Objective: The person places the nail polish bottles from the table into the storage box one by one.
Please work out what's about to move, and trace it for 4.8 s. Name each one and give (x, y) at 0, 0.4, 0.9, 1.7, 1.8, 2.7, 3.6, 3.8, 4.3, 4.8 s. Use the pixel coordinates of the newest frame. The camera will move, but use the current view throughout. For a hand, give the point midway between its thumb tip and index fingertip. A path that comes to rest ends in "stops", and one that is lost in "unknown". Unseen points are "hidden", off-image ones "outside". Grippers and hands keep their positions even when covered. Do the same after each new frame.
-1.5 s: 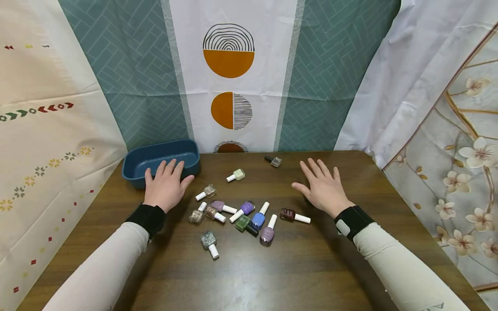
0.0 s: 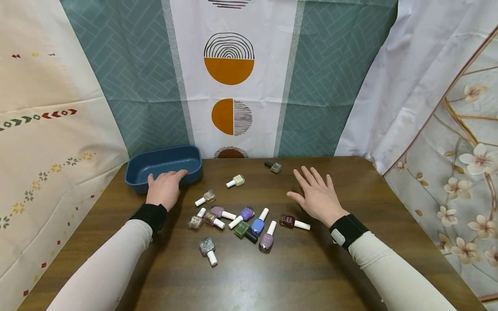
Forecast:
blue plastic storage box: (163, 167) (175, 166) (190, 164) (208, 164) (210, 164) (228, 164) (241, 165) stops
left hand: (178, 178) (189, 177) (202, 176) (220, 177) (222, 177) (242, 178) (223, 178) stops

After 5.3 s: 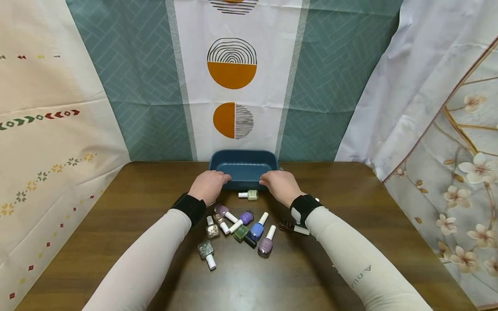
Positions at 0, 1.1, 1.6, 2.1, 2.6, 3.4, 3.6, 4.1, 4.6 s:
right hand: (258, 183) (279, 173) (276, 173) (277, 174) (277, 173) (283, 180) stops

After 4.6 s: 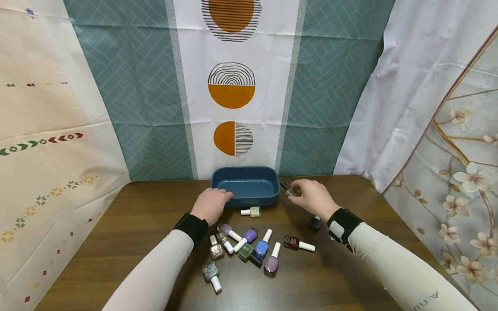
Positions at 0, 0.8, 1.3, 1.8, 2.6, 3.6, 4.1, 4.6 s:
glitter nail polish with black cap: (289, 190) (270, 185) (266, 182) (260, 185) (259, 191) stops
right hand: (288, 194) (268, 190) (264, 187) (260, 190) (261, 194) (259, 193) (260, 193) (255, 186)

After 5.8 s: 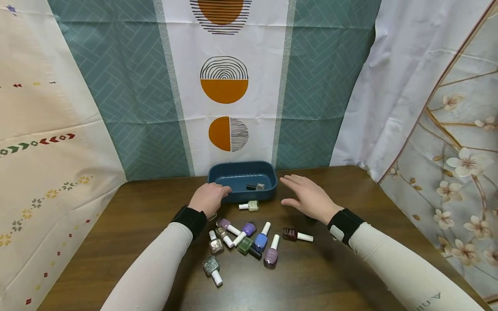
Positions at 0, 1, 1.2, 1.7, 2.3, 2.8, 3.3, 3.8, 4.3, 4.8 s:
black nail polish with white cap: hidden (314, 212) (314, 212) (314, 212) (314, 212) (314, 212) (313, 213) (301, 199) (283, 186) (268, 182)
right hand: (280, 191) (304, 209) (308, 210) (310, 211) (310, 212) (310, 213) (308, 212) (299, 197) (279, 187) (264, 183)

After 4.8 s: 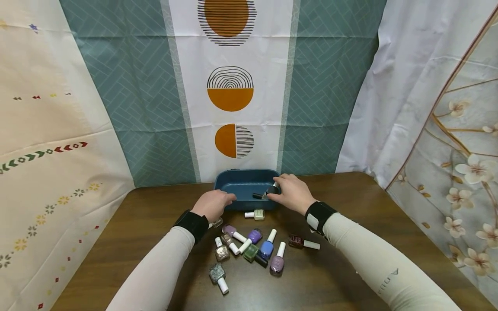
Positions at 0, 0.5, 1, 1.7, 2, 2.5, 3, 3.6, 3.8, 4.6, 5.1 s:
right hand: (269, 189) (266, 188) (264, 188) (264, 191) (264, 192) (264, 193) (265, 195) (264, 195) (264, 194) (263, 189) (259, 196)

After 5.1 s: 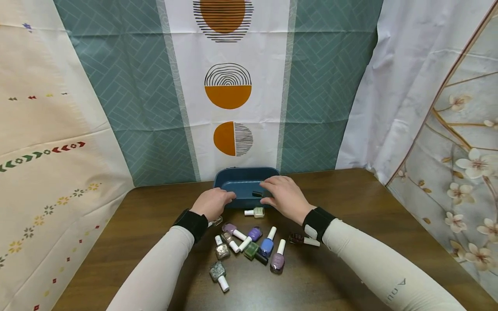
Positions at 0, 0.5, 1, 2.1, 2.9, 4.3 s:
right hand: (258, 194) (259, 209) (257, 218) stops

